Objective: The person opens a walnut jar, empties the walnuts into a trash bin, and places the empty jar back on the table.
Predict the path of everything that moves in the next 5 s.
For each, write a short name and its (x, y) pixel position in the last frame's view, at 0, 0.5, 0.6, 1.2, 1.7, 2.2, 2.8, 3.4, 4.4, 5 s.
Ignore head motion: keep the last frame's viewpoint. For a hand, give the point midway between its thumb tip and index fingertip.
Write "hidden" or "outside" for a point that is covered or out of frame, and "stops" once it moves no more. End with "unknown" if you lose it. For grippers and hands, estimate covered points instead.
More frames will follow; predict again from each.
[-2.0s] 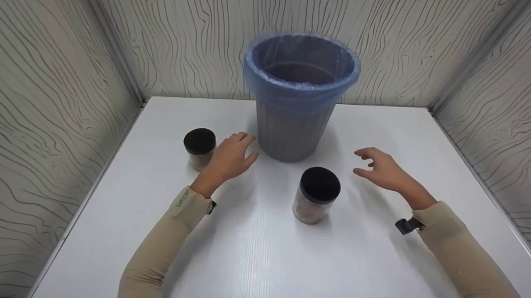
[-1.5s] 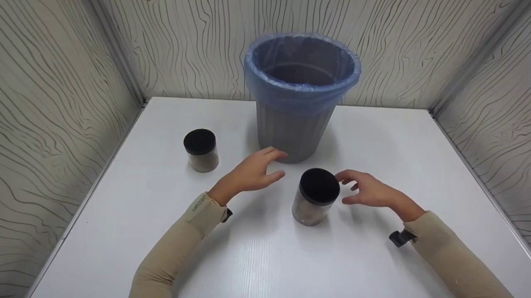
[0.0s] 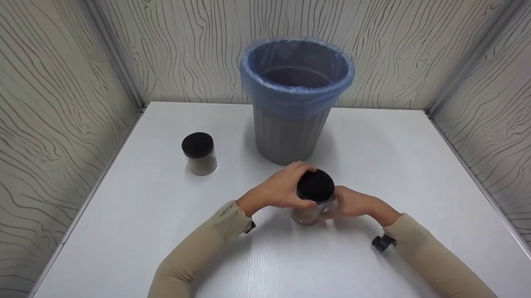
large clear plastic jar: (310, 204) (310, 193) (310, 193) (312, 184) (312, 182) (312, 182) (311, 177) stops
black jar lid: (315, 185) (309, 172) (308, 171) (301, 164) (296, 163) (295, 164) (294, 160) stops
bunch of walnuts: (307, 214) (310, 201) (310, 200) (315, 190) (316, 187) (315, 186) (314, 179) (312, 175) (316, 182) (315, 179)
left hand: (322, 194) (315, 182) (315, 180) (308, 170) (307, 168) (308, 170) (306, 164) (303, 158) (304, 169) (305, 164)
right hand: (323, 213) (320, 199) (319, 198) (318, 191) (318, 190) (317, 191) (315, 185) (314, 181) (317, 188) (316, 185)

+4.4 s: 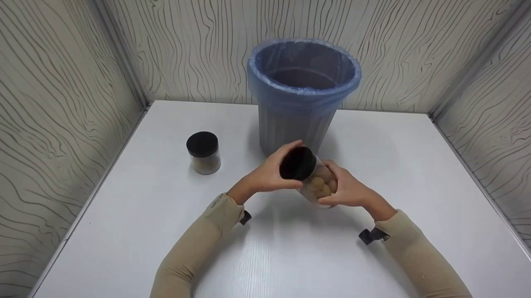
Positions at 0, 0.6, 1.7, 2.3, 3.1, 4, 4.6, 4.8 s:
large clear plastic jar: (314, 180) (314, 176) (313, 169) (317, 176) (317, 178) (316, 170) stops
left hand: (309, 170) (310, 165) (306, 158) (309, 166) (311, 170) (310, 164) stops

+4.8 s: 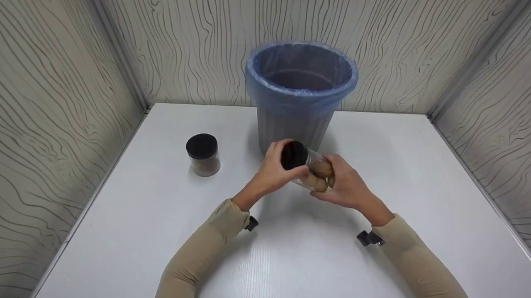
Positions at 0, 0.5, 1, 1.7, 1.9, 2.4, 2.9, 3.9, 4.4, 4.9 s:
large clear plastic jar: (314, 170) (315, 169) (318, 166) (321, 164) (321, 164) (323, 164) (323, 163) (324, 162) stops
black jar lid: (294, 156) (290, 154) (285, 157) (273, 164) (268, 165) (258, 164) (250, 164) stops
bunch of walnuts: (319, 175) (320, 174) (324, 172) (330, 170) (331, 171) (332, 172) (332, 172) (333, 169) stops
left hand: (307, 161) (304, 160) (298, 163) (285, 171) (279, 172) (267, 170) (259, 170) (259, 171) (259, 151) (257, 98)
right hand: (322, 183) (324, 182) (327, 180) (334, 179) (336, 180) (337, 180) (337, 179) stops

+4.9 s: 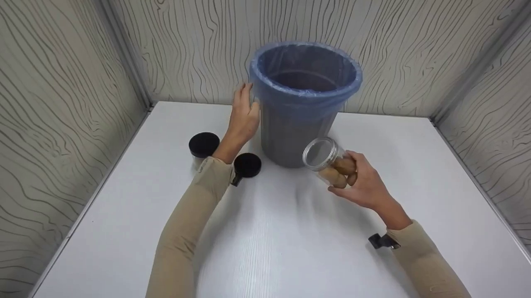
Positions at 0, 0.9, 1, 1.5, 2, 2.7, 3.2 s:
large clear plastic jar: (330, 162) (333, 158) (335, 153) (356, 131) (369, 104) (377, 82) (377, 73)
bunch of walnuts: (339, 171) (343, 167) (345, 163) (365, 141) (377, 116) (386, 92) (386, 84)
left hand: (260, 98) (270, 77) stops
right hand: (343, 179) (346, 175) (349, 170) (368, 149) (381, 125) (392, 100) (393, 90)

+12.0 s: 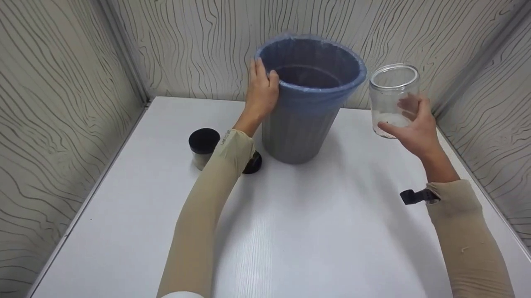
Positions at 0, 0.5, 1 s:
large clear plastic jar: (395, 101) (390, 126) (372, 142)
right hand: (398, 116) (392, 138) (378, 152)

